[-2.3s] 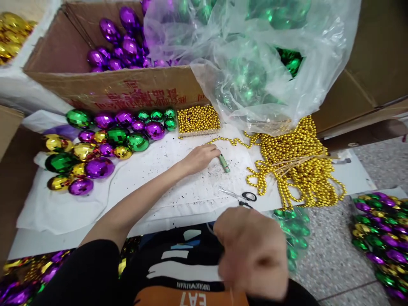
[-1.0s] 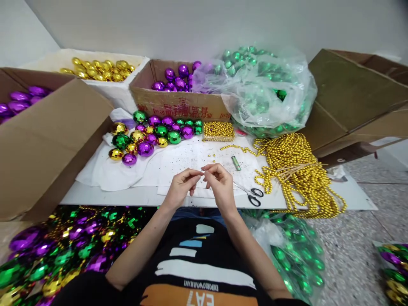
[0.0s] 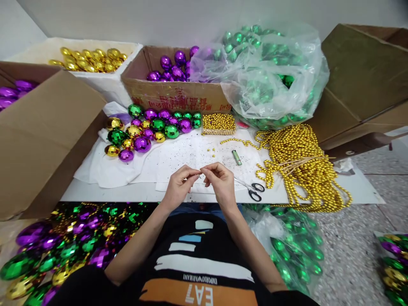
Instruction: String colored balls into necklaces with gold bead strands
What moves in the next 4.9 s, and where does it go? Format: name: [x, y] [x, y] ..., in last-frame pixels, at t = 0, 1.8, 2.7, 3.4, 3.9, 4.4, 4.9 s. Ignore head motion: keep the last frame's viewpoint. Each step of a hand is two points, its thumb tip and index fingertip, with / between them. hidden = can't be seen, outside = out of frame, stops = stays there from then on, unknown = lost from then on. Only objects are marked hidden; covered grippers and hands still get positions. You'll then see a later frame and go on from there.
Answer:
black-handled scissors: [252, 189] [252, 189] [252, 189] [252, 188] [247, 167] stops
long threading needle: hidden [162, 166] hidden [178, 130] hidden hidden hidden
left hand: [199, 176]/[202, 174] [167, 137]/[168, 137] [155, 143]/[158, 149] [179, 133]/[181, 137] [183, 140]/[186, 144] [193, 150]/[195, 156] [196, 171]/[198, 178]
right hand: [202, 168]/[204, 171] outside [272, 146]/[270, 143] [258, 194]/[251, 183] [246, 168]/[249, 165] [248, 167]/[250, 167] [190, 173]/[187, 158]

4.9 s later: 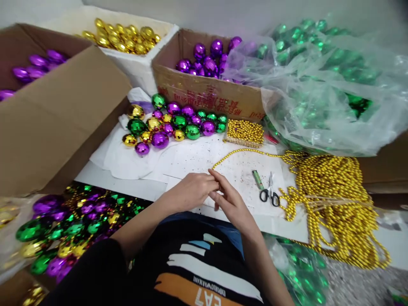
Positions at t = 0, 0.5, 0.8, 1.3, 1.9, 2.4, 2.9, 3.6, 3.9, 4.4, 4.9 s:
purple faceted ball: [142, 148] [142, 148] [142, 148] [139, 148] [183, 147] [186, 148] [187, 147] [196, 153] [202, 159] [234, 178] [251, 183]
long threading needle: hidden [213, 184] [219, 176] [226, 164] [208, 176] [213, 179] [213, 178] [211, 175] [212, 174] [231, 165] [250, 171]
left hand: [215, 189]/[216, 196] [207, 182]/[207, 187] [211, 181]/[212, 186] [144, 146]/[138, 140] [176, 144]/[180, 143] [178, 145]/[185, 143] [179, 145]/[186, 143] [191, 152]/[196, 146] [198, 158]/[204, 151] [205, 154]/[206, 155] [230, 125]/[232, 128]
right hand: [210, 192]/[208, 170] [220, 189]/[216, 179] [213, 182]/[211, 187] [229, 184]/[230, 185] [218, 188]/[215, 189] [222, 189]/[219, 191] [223, 189]/[219, 191] [221, 187]/[218, 188] [218, 184]/[215, 185] [237, 185]/[237, 188] [253, 191]/[252, 194]

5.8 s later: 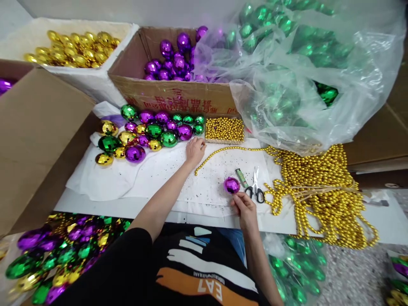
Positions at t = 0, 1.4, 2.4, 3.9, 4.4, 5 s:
purple faceted ball: [232, 185] [214, 190] [222, 187] [220, 188] [220, 187] [208, 194]
green faceted ball: [198, 129] [198, 129] [198, 129] [194, 127] [182, 157] [183, 163]
long threading needle: [228, 174] [205, 175] [217, 174] [213, 170] [213, 169] [196, 179]
small gold bead: hidden [198, 163] [218, 178] [216, 178] [217, 178] [201, 184]
left hand: [205, 145]/[205, 144] [196, 162]/[198, 158] [196, 158]/[199, 157] [198, 131]/[197, 120] [176, 148]/[184, 148] [176, 156]/[186, 159]
right hand: [234, 194]/[234, 195] [220, 200]/[218, 200] [225, 196]/[225, 196] [224, 196]/[224, 197] [224, 196]/[224, 197] [214, 203]/[213, 203]

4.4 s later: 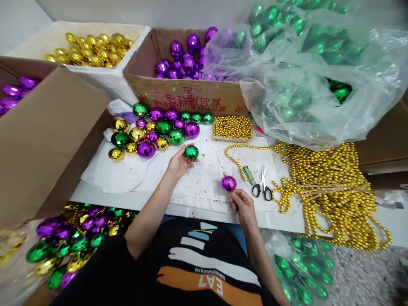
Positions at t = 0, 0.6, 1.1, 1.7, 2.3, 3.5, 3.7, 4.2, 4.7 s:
purple faceted ball: [228, 183] [217, 189] [217, 190] [214, 187] [215, 184] [233, 182] stops
green faceted ball: [191, 153] [192, 159] [193, 160] [201, 169] [199, 169] [224, 198] stops
long threading needle: [221, 166] [205, 174] [205, 175] [208, 179] [206, 177] [211, 169] [211, 170] [210, 171] [212, 157]
small gold bead: [224, 174] [209, 180] [209, 181] [208, 179] [207, 177] hidden hidden hidden hidden
left hand: [186, 144]/[193, 144] [186, 152]/[195, 155] [188, 154]/[197, 156] [197, 167]/[205, 163] [191, 158]/[198, 157] [201, 151]/[201, 149] [200, 151]/[200, 150] [199, 152]/[200, 151] [215, 160]/[217, 162]
right hand: [231, 192]/[232, 193] [222, 198]/[221, 199] [222, 198]/[220, 199] [218, 195]/[219, 195] [222, 190]/[222, 186] [223, 183]/[219, 179] [222, 186]/[218, 181] [221, 186]/[217, 182] [219, 172]/[218, 163]

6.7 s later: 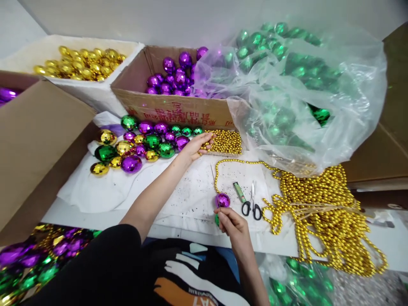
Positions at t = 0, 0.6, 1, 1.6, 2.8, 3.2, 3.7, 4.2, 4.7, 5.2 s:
gold faceted ball: [99, 169] [99, 169] [99, 169] [99, 169] [189, 194] [173, 181] [170, 179] [174, 182] stops
long threading needle: [214, 182] [208, 181] [227, 170] [217, 180] [181, 172] [187, 202] stops
handful of small gold beads: [208, 144] [201, 166] [201, 168] [196, 172] stops
left hand: [213, 135]/[214, 138] [204, 170]/[205, 170] [203, 176]/[208, 168] [184, 178]/[187, 167] [183, 191]/[189, 187] [168, 179]/[172, 175] [165, 178]/[167, 174] [171, 186]/[171, 170] [173, 193]/[171, 168] [168, 183]/[174, 173]
right hand: [219, 213]/[214, 213] [211, 207]/[207, 207] [219, 186]/[216, 186] [216, 195]/[215, 188] [194, 206]/[190, 198] [200, 222]/[195, 212] [200, 227]/[194, 216] [197, 224]/[193, 214] [196, 222]/[193, 213] [194, 218]/[192, 215]

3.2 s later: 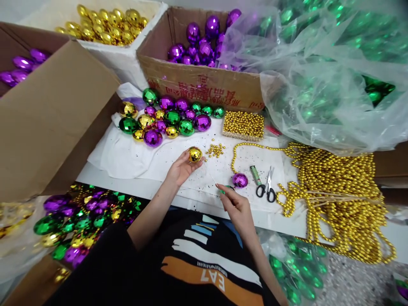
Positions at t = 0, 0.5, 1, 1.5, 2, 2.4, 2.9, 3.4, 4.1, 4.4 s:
gold faceted ball: [194, 155] [192, 153] [196, 156] [198, 159] [196, 156] [198, 161] stops
left hand: [190, 153]/[194, 150] [187, 151]/[189, 148] [194, 158]/[193, 145] [197, 165]/[194, 142] [192, 156]/[196, 148] [192, 154]/[200, 156] [194, 156]/[202, 158] stops
right hand: [221, 193]/[215, 185] [220, 197]/[214, 189] [217, 195]/[212, 187] [216, 194]/[212, 187] [214, 190]/[211, 188] [225, 181]/[223, 182] [219, 181]/[210, 173] [215, 176]/[208, 167] [215, 176]/[208, 171] [215, 173]/[210, 170]

